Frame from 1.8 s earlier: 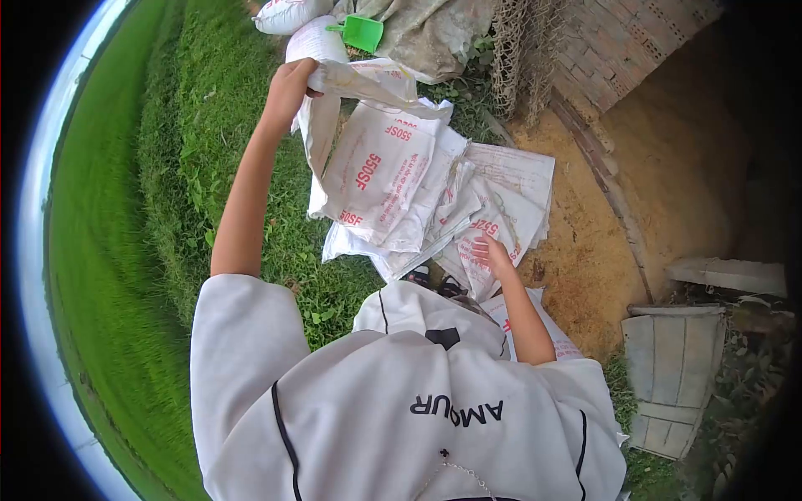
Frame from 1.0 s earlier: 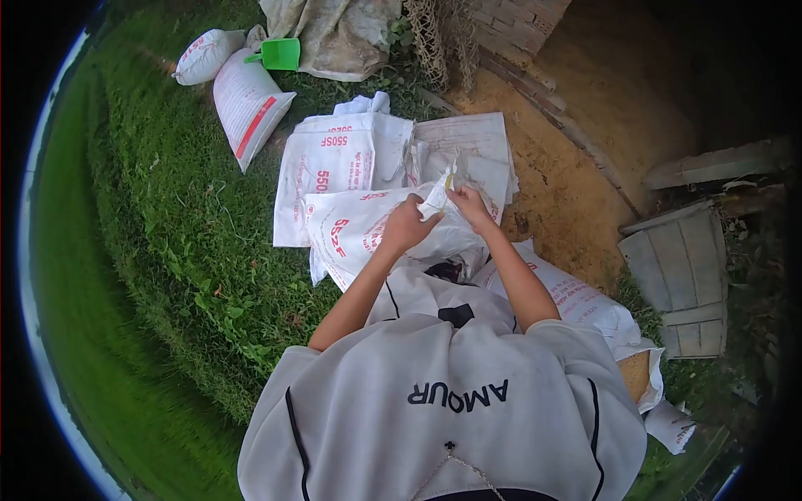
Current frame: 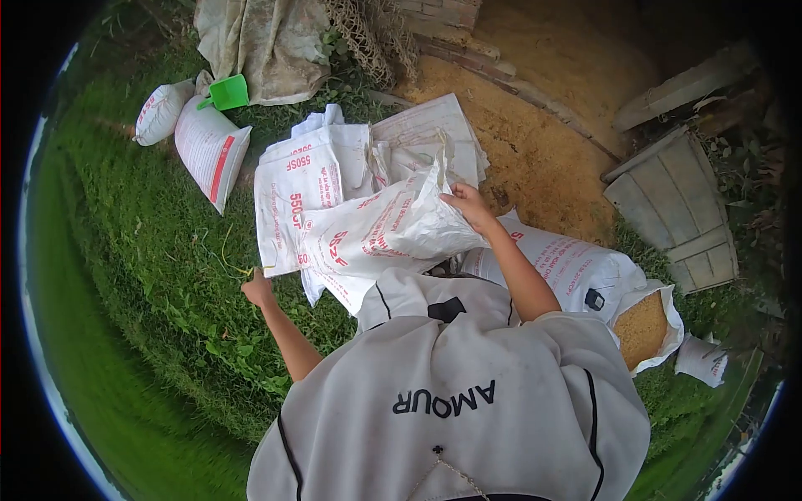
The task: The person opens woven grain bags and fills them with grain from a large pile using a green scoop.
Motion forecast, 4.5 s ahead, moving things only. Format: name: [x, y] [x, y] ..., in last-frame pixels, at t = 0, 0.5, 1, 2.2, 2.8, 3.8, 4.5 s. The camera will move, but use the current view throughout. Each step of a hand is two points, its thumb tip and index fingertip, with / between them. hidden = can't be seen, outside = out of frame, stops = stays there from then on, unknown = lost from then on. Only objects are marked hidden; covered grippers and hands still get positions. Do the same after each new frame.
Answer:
white woven sack marked 552F: [382, 235] [380, 251] [402, 236] [370, 237] [354, 231] [381, 129] [425, 157]
yellow string: hidden hidden hidden [431, 160] [511, 117] hidden hidden
left hand: [257, 269]/[253, 282] [419, 214]/[413, 202] [375, 184]/[372, 183] [427, 234]/[414, 239] [378, 210]/[371, 226] [259, 180]/[275, 173] [328, 195]/[316, 201]
right hand: [443, 197]/[441, 194] [415, 233]/[417, 224] [432, 228]/[438, 222] [427, 171]/[430, 177] [470, 136]/[490, 143] [481, 65]/[472, 69] [501, 114]/[495, 124]

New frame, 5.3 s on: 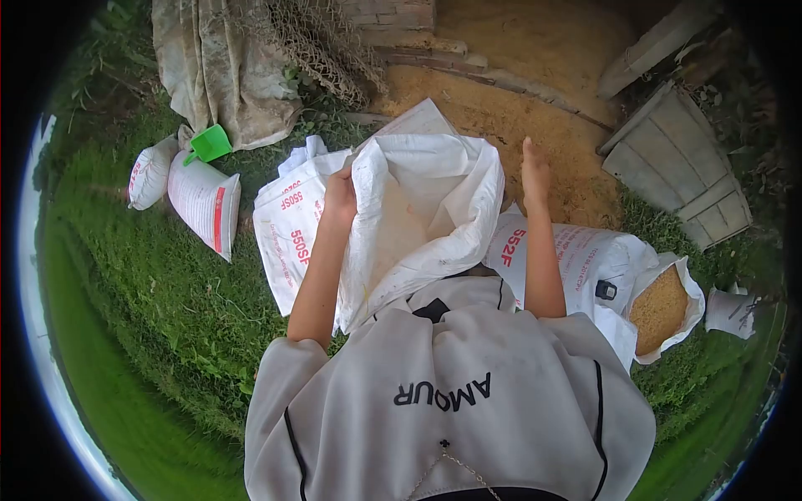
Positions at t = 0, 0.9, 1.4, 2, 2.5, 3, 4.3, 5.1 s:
white woven sack marked 552F: [420, 219] [409, 258] [376, 269] [340, 273] [400, 258] [412, 256] [420, 264] [439, 182]
left hand: [355, 162]/[372, 157] [287, 271]/[278, 273] [431, 269]/[418, 250] [412, 261]/[413, 251] [364, 299]/[333, 281] [358, 309]/[346, 314] [311, 289]/[299, 288] [409, 250]/[402, 224]
right hand: [516, 146]/[521, 161] [489, 218]/[488, 225] [413, 170]/[408, 183] [393, 212]/[425, 189] [483, 196]/[483, 187] [498, 218]/[486, 205] [513, 207]/[495, 198] [571, 159]/[560, 138]

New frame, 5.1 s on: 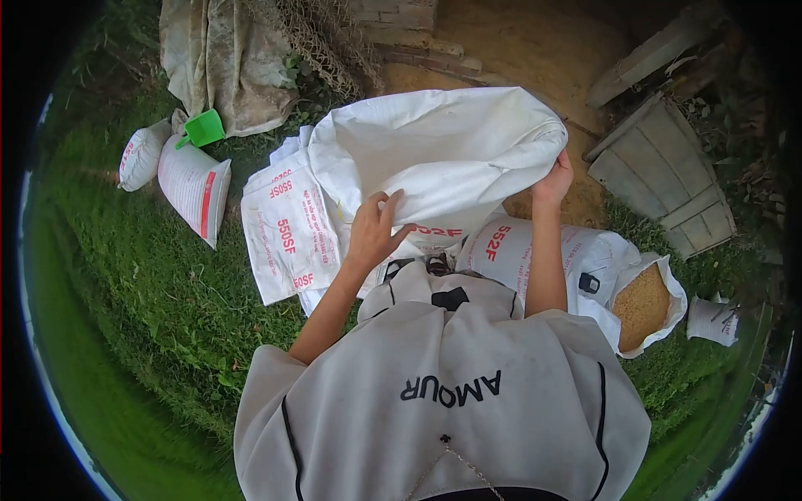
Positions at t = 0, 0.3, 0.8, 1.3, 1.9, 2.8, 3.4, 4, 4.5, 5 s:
white woven sack marked 552F: [436, 157] [441, 161] [462, 208] [420, 214] [407, 229] [436, 276] [446, 252] [449, 259] [426, 250] [417, 225]
left hand: [405, 218]/[400, 192] [392, 233]/[396, 194] [391, 191]/[365, 185] [354, 195]/[324, 197] [349, 271]/[333, 256] [293, 325]/[312, 314] [359, 255]/[348, 232] [384, 212]/[390, 223] [370, 241]/[376, 220] [341, 196]/[332, 179]
right hand: [558, 144]/[549, 125] [560, 167]/[550, 149] [587, 196]/[574, 184] [537, 199]/[530, 187] [500, 226]/[508, 208] [559, 256]/[542, 254] [535, 231]/[518, 237] [557, 216]/[541, 222] [535, 236]/[523, 214] [536, 186]/[530, 181]

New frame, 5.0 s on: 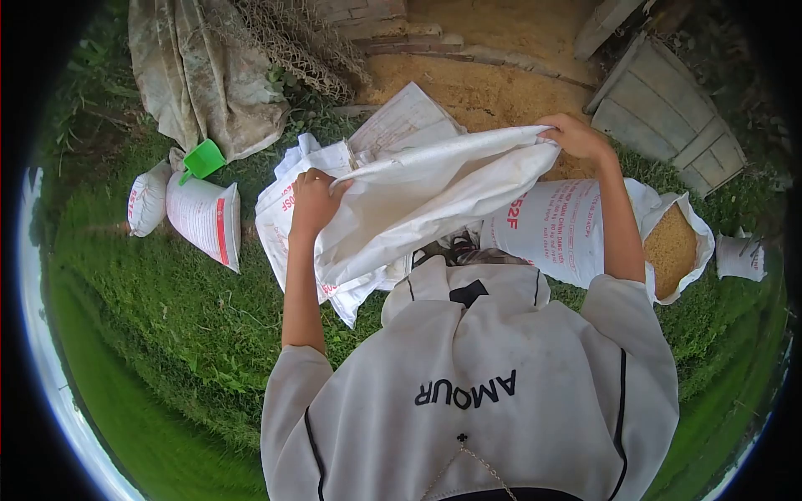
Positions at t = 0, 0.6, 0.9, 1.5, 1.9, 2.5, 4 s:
white woven sack marked 552F: [432, 200] [422, 174] [395, 176] [352, 184] [386, 132] [416, 95] [287, 299]
left hand: [350, 187]/[338, 172] [391, 110]/[384, 106] [297, 125]/[295, 122] [254, 172]/[249, 163] [307, 106]/[319, 77] [385, 89]/[381, 75] [299, 357]/[276, 362]
right hand: [543, 138]/[536, 135] [475, 130]/[533, 112] [512, 133]/[516, 120] [442, 98]/[443, 90] [483, 103]/[478, 108] [538, 126]/[529, 137] [386, 115]/[392, 118]

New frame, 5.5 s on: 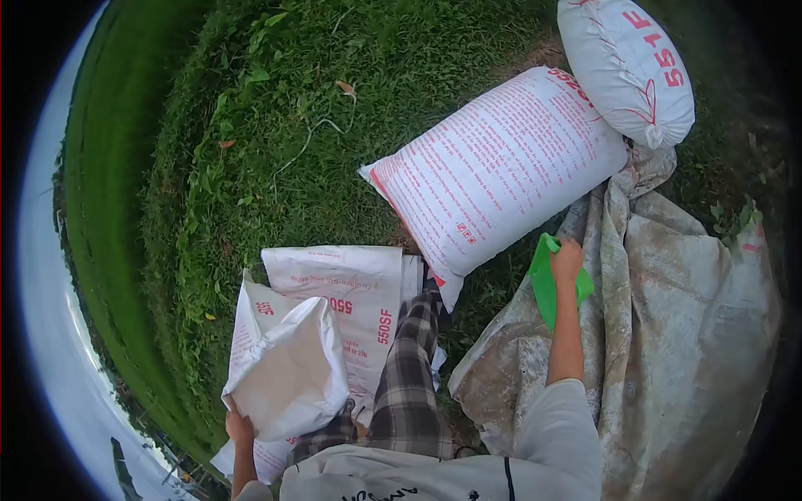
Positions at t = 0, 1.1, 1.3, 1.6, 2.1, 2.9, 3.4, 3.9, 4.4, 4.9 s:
white woven sack marked 552F: [288, 363] [226, 417] [201, 410] [209, 429] [209, 475] [269, 462] outside outside outside outside
green plastic scoop: [551, 278] [100, 300] [81, 295] [96, 284] [147, 379] [208, 467] [269, 500] outside outside outside
left hand: [244, 420]/[224, 394] [231, 451]/[236, 457] [211, 443]/[214, 453] [222, 466]/[230, 474] outside [280, 481]/[293, 490] outside outside outside outside
right hand: [555, 245]/[560, 241] [85, 258]/[84, 252] [69, 252]/[68, 245] [91, 261]/[89, 255] [138, 381]/[138, 382] [192, 470]/[193, 472] outside outside outside outside

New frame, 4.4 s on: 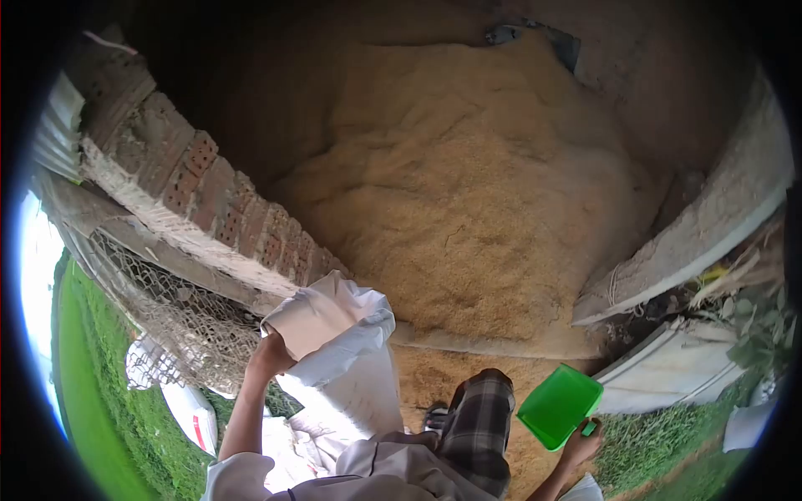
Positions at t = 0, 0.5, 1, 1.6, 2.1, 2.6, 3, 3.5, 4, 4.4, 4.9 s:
white woven sack marked 552F: [338, 351] [406, 240] [376, 149] [340, 57] [344, 12] [320, 17] [330, 19] [353, 52] [359, 55] [365, 67] [368, 86]
green plastic scoop: [559, 406] [563, 233] [525, 158] [477, 88] [452, 54] [442, 55] [446, 61] [447, 62] [447, 61] [448, 64] [442, 46]
left hand: [306, 358]/[291, 335] [372, 268]/[321, 237] [364, 159]/[312, 156] [309, 47]/[279, 43] [318, 1]/outside outside outside [343, 56]/[337, 46] [353, 59]/[349, 52] [369, 68]/[364, 69] [375, 85]/[371, 90]
right hand: [590, 422]/[594, 421] [583, 251]/[585, 246] [565, 142]/[567, 150] [512, 84]/[513, 89] [468, 55]/[468, 58] [445, 56]/[441, 63] [447, 65]/[446, 67] [448, 66]/[447, 69] [449, 64]/[447, 67] [452, 67]/[451, 69] [444, 48]/[442, 49]

